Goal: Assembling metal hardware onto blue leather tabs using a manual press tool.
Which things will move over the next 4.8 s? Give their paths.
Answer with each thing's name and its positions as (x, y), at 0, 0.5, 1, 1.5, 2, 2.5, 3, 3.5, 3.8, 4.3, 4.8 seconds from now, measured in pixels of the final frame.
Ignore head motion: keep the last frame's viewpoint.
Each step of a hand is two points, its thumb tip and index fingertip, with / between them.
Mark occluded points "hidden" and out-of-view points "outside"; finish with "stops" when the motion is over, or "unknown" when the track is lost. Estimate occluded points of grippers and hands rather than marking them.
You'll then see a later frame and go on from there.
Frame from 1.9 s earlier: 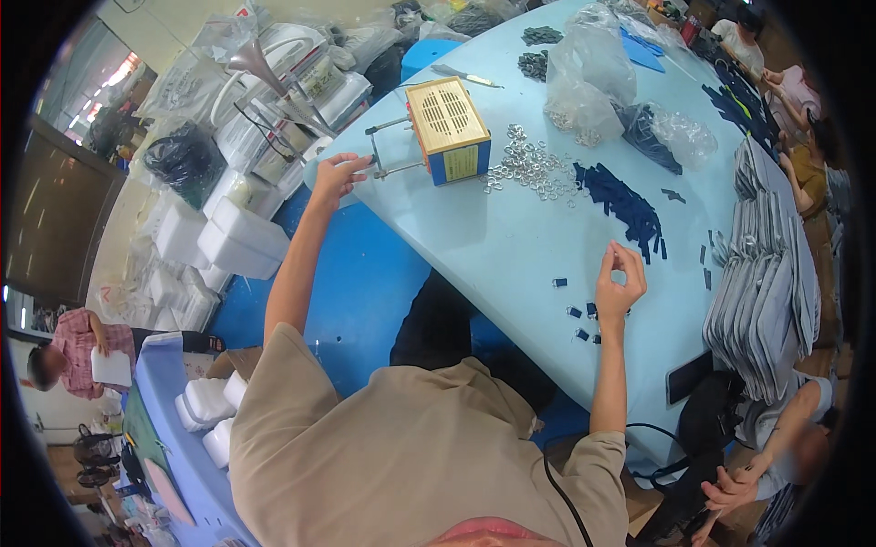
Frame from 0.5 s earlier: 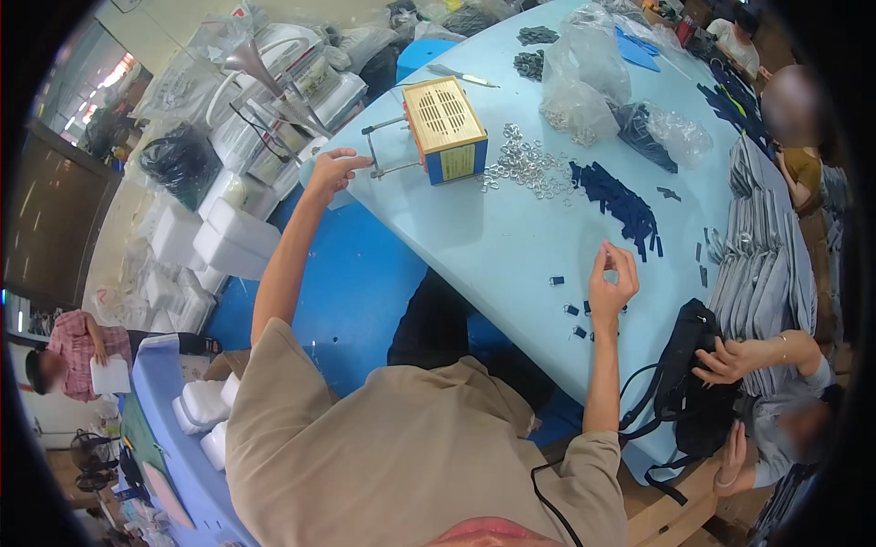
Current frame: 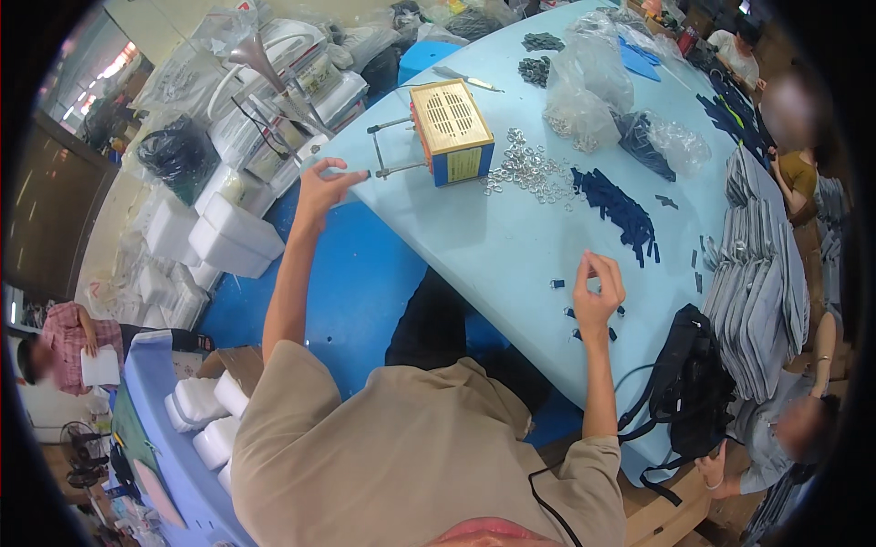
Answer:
folded blue tab with metal ring: (370, 174) (438, 269) (468, 287) (495, 304) (562, 304) hidden hidden hidden hidden hidden hidden
blue leather tab: hidden hidden hidden hidden hidden hidden hidden hidden hidden (612, 206) (616, 223)
left hand: (362, 176)/(345, 168) (432, 266)/(409, 250) (466, 288)/(444, 277) (488, 306)/(475, 287) (503, 284)/(499, 276) (475, 198)/(483, 191) (475, 194)/(484, 188) (479, 194)/(486, 188) (481, 192)/(486, 186) (501, 228)/(509, 223) (478, 225)/(490, 222)
right hand: (589, 258)/(589, 252) (463, 287)/(463, 271) (479, 295)/(486, 283) (507, 308)/(514, 298) (563, 305)/(569, 294) (597, 251)/(607, 238) (599, 211)/(606, 209) (605, 207)/(609, 201) (605, 205)/(610, 204) (614, 215)/(613, 207) (624, 224)/(621, 216)

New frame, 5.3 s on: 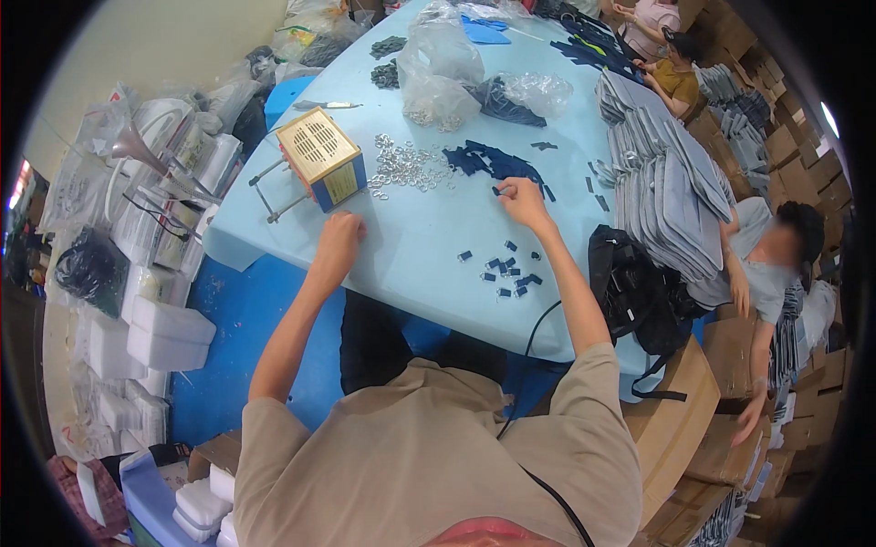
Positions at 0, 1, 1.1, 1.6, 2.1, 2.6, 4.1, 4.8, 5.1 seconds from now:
blue leather tab: (498, 191) (562, 213) (568, 213) hidden hidden hidden (547, 211) stops
blue leather tab: hidden hidden hidden hidden hidden (538, 193) (402, 236) stops
left hand: (359, 230)/(358, 230) (383, 232)/(385, 230) (383, 232)/(385, 230) (387, 259)/(385, 239) (329, 471)/(321, 460) (324, 475)/(313, 468) (390, 233)/(393, 231) (395, 238)/(402, 238) (402, 238)/(398, 230)
right hand: (503, 199)/(500, 190) (566, 219)/(569, 217) (572, 219)/(575, 218) (534, 198)/(539, 186) (529, 200)/(531, 192) (539, 196)/(542, 192) (410, 239)/(410, 236) stops

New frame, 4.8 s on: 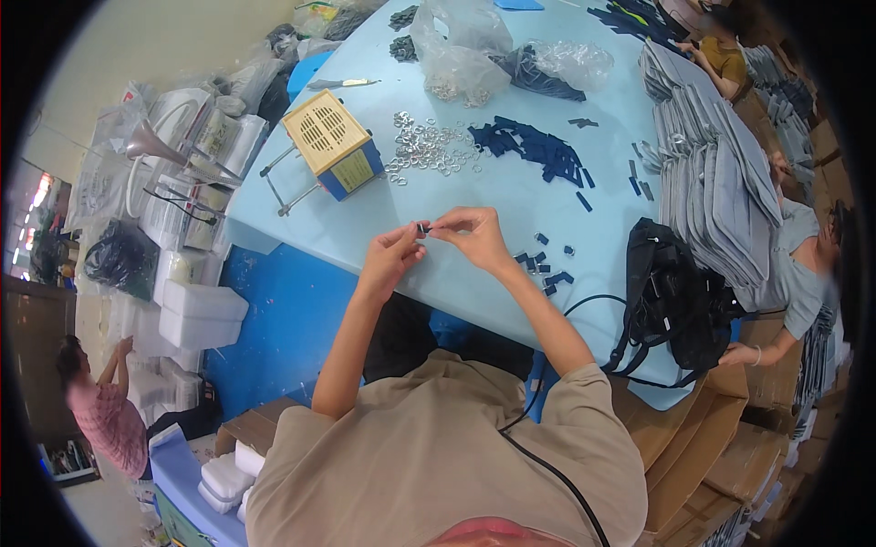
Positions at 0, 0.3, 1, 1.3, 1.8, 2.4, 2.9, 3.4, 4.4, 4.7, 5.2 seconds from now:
blue leather tab: (424, 226) (426, 225) (428, 224) (428, 226) (425, 229) (424, 227) (426, 226) (424, 229) (260, 212) (275, 198) (280, 196)
small metal ring: (420, 231) (422, 229) (425, 228) (424, 228) (421, 230) (419, 227) (422, 227) (418, 228) (256, 215) hidden hidden
left hand: (414, 227)/(424, 226) (422, 227)/(418, 218) (425, 230)/(423, 220) (423, 229)/(422, 222) (421, 233)/(418, 228) (417, 232)/(413, 224) (424, 232)/(421, 222) (420, 232)/(411, 229) (258, 216)/(248, 224) (273, 200)/(262, 207) (276, 197)/(267, 200)

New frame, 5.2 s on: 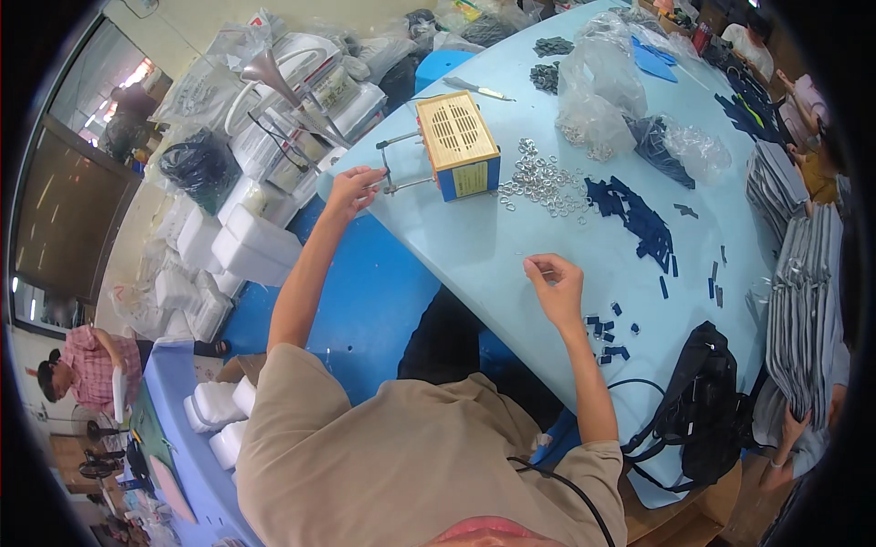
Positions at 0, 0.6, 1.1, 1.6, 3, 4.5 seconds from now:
blue leather tab: (386, 172) (386, 171) (383, 173) (430, 230) (509, 273) hidden
small metal ring: hidden hidden hidden (426, 229) (504, 270) hidden
left hand: (383, 171)/(372, 171) (382, 172)/(371, 171) (378, 175)/(368, 174) (423, 229)/(405, 224) (497, 272)/(475, 280) (541, 222)/(542, 215)
right hand: (529, 262)/(527, 261) (528, 263)/(527, 261) (527, 263)/(525, 262) (514, 270)/(513, 268) (516, 281)/(521, 269) (598, 208)/(604, 207)

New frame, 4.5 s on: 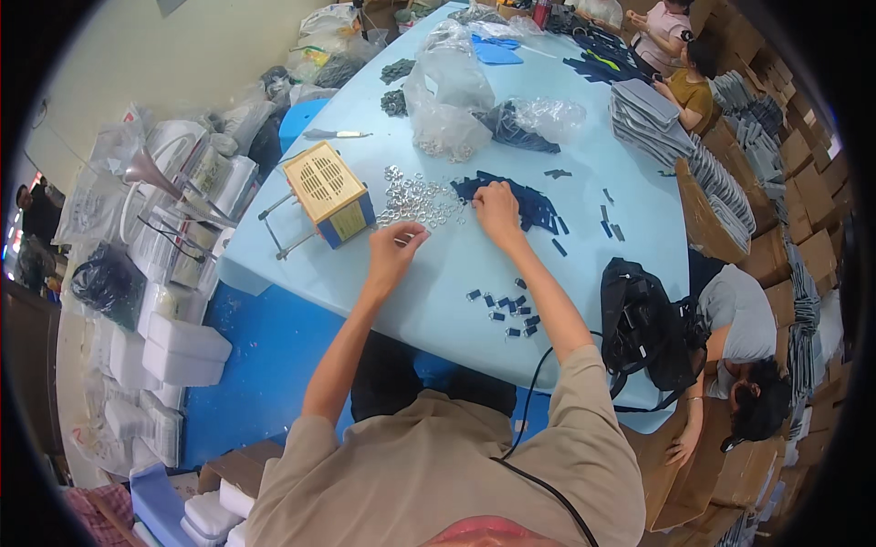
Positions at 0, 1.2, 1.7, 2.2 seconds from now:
blue leather tab: (474, 201) (433, 299) (426, 312) (420, 317)
small metal ring: (427, 232) (421, 302) (424, 317) (416, 320)
left hand: (424, 236)/(423, 230) (416, 301)/(424, 293) (420, 314)/(427, 304) (415, 317)/(413, 308)
right hand: (474, 203)/(479, 201) (446, 297)/(440, 290) (431, 310)/(430, 306) (427, 323)/(425, 312)

